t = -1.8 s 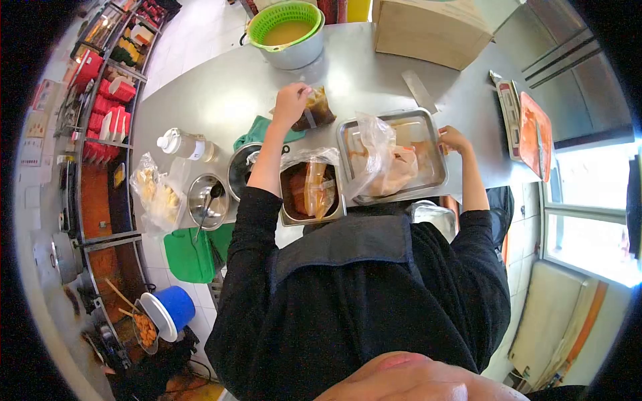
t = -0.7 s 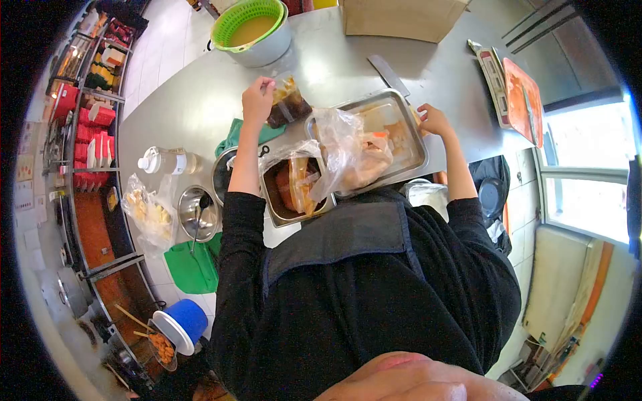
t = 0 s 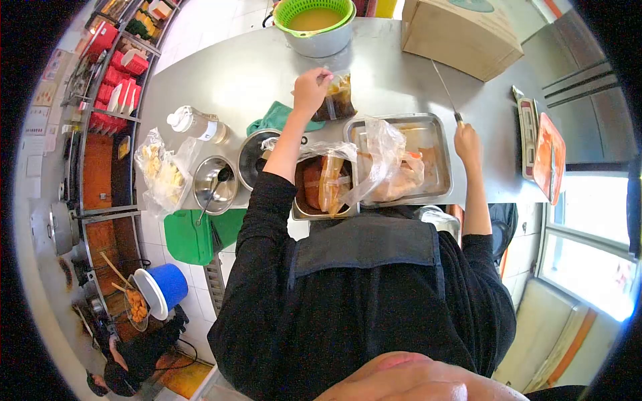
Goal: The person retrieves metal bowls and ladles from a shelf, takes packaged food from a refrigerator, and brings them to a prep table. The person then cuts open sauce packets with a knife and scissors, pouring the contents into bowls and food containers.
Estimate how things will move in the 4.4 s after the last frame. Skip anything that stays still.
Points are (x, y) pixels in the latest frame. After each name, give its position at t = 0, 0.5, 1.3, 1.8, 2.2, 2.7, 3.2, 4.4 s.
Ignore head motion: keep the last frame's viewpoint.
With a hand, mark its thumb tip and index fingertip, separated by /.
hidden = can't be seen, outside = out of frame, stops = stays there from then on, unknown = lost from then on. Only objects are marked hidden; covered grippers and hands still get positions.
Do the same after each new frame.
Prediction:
clear packet of dark brown sauce: (336, 97) (338, 98) (343, 95) (344, 97) (342, 95) (331, 100) (298, 56) (186, 352)
long knife with wooden handle: (450, 102) (351, 76) (352, 81) (352, 77) (351, 82) (460, 114) (467, 134) hidden
left hand: (331, 74)/(329, 72) (338, 71)/(335, 69) (341, 71)/(339, 71) (341, 73)/(340, 73) (340, 72)/(339, 71) (335, 75)/(329, 70) (289, 50)/(288, 50) (173, 334)/(177, 332)
right hand: (457, 126)/(461, 125) (371, 96)/(377, 107) (367, 101)/(375, 111) (364, 97)/(369, 107) (363, 103)/(367, 111) (458, 135)/(464, 134) (470, 138)/(474, 136) (181, 337)/(174, 335)

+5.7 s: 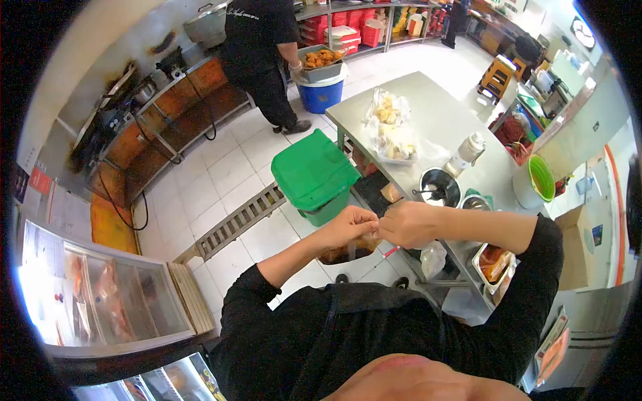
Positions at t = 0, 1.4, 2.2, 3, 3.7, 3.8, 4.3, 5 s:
clear packet of dark brown sauce: (351, 248) (372, 247) (363, 270) (399, 246) (442, 97) (443, 94) (433, 114) (428, 113)
left hand: (378, 224)/(377, 233) (380, 231)/(380, 229) (376, 255)/(370, 258) (403, 238)/(400, 235) (450, 92)/(445, 86) (451, 91)/(447, 86) (437, 113)/(433, 110) (440, 106)/(437, 108)
right hand: (392, 236)/(391, 228) (386, 241)/(391, 233) (382, 265)/(383, 262) (430, 239)/(427, 230) (514, 111)/(512, 112) (506, 110)/(505, 111) (477, 131)/(472, 127) (474, 146)/(473, 140)

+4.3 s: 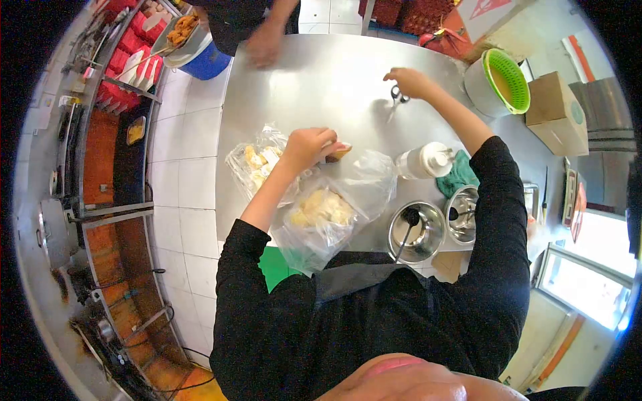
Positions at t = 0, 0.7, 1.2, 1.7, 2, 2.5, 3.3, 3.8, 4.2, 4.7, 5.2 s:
clear packet of dark brown sauce: (337, 151) (320, 133) (316, 128) (314, 128) (314, 128) (327, 122) (529, 323) (497, 283) (479, 249) (457, 243) (458, 242)
black-handled scissors: (396, 100) (396, 96) (343, 107) (339, 104) (339, 103) (397, 104) (436, 131) stops
small black ladle: (406, 234) (406, 234) (406, 234) (406, 234) (406, 234) (406, 234) (406, 234) (406, 234) (417, 230) (415, 243) (416, 243)
left hand: (341, 144)/(330, 141) (326, 106)/(322, 108) (314, 94)/(313, 99) (314, 97)/(313, 101) (317, 99)/(318, 102) (328, 97)/(327, 97) (548, 314)/(543, 303) (505, 253)/(500, 233) (421, 239)/(414, 220) (416, 254)/(410, 245) (415, 252)/(410, 244)
right hand: (399, 82)/(387, 78) (406, 105)/(398, 92) (345, 123)/(350, 114) (340, 116)/(348, 114) (339, 115)/(349, 114) (412, 111)/(411, 106) (492, 265)/(471, 229) (515, 256)/(509, 242) (498, 242)/(495, 236) (472, 235)/(466, 230) (474, 234)/(467, 229)

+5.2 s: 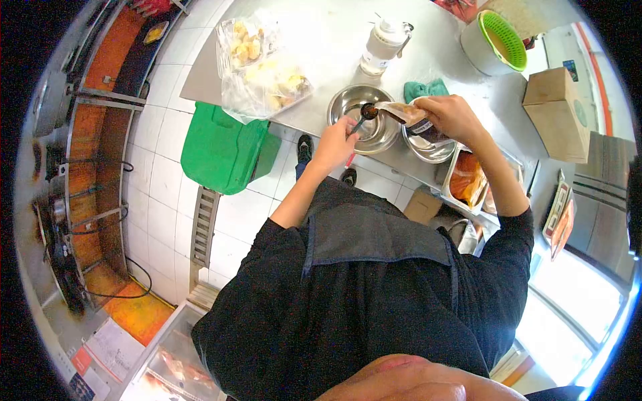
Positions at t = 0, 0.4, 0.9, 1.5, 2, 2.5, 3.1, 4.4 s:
clear packet of dark brown sauce: (406, 116) (410, 120) (411, 126) (410, 127) (424, 139) (427, 145) (493, 183) (482, 166)
small black ladle: (360, 122) (359, 122) (356, 123) (358, 126) (352, 126) (349, 123) (348, 119) (341, 125)
left hand: (356, 132)/(353, 121) (350, 128)/(352, 120) (350, 129)/(350, 124) (351, 132)/(353, 126) (348, 132)/(349, 128) (342, 124)/(348, 119) (352, 125)/(352, 113) (482, 182)/(479, 174)
right hand: (426, 111)/(419, 103) (431, 116)/(423, 107) (430, 121)/(425, 113) (430, 120)/(426, 114) (439, 142)/(435, 136) (439, 149)/(433, 143) (499, 194)/(499, 189) (489, 189)/(487, 190)

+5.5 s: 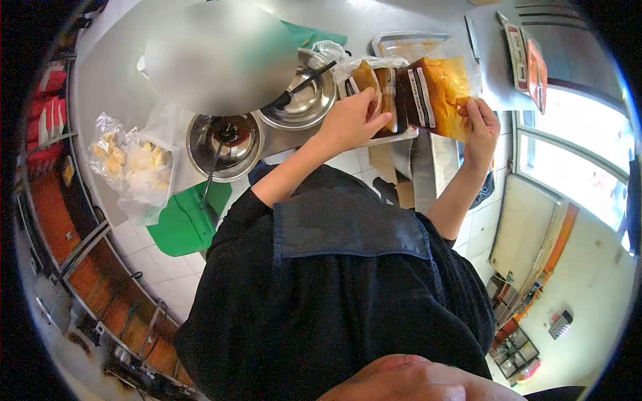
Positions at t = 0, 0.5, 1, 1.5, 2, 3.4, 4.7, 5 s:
clear packet of dark brown sauce: (358, 84) (364, 145) stops
clear packet of orange-red sauce: (437, 96) (455, 151) (452, 225) (445, 129) (396, 75) (365, 75) (331, 79) (324, 79)
small black ladle: (299, 87) (299, 87) (311, 77) (320, 70) (268, 81) (258, 86) stops
left hand: (385, 113)/(371, 106) (489, 119)/(488, 80) (523, 194)/(533, 158) (325, 74)/(319, 65) (257, 70)/(251, 71) (241, 80)/(235, 82) (246, 79)/(240, 80) (245, 79)/(240, 81)
right hand: (469, 98)/(462, 98) (515, 144)/(501, 136) (452, 166)/(395, 147) (474, 156)/(455, 110) (423, 92)/(420, 67) (390, 73)/(405, 65) (368, 67)/(363, 46) (369, 68)/(358, 45)

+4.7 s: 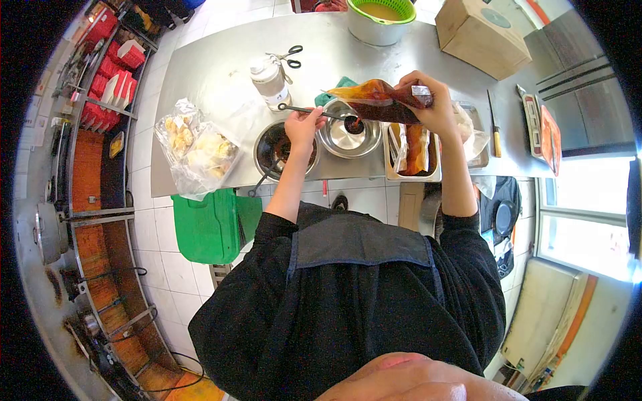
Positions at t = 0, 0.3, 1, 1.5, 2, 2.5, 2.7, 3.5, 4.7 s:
clear packet of orange-red sauce: (381, 101) (377, 99) (370, 94) (368, 90) (367, 92) (370, 94) (372, 95) (373, 94) (366, 89)
left hand: (320, 105)/(315, 106) (319, 106)/(314, 107) (319, 105)/(316, 106) (320, 105)/(316, 106) (319, 105)/(316, 106) (335, 111)/(329, 109) (345, 123)/(341, 118) (320, 110)/(315, 111) (318, 111)/(315, 112)
right hand: (404, 99)/(401, 83) (404, 98)/(398, 81) (391, 94)/(389, 78) (389, 92)/(386, 74) (388, 93)/(386, 76) (390, 95)/(389, 79) (402, 97)/(391, 80) (394, 95)/(393, 79) (394, 87)/(389, 72)

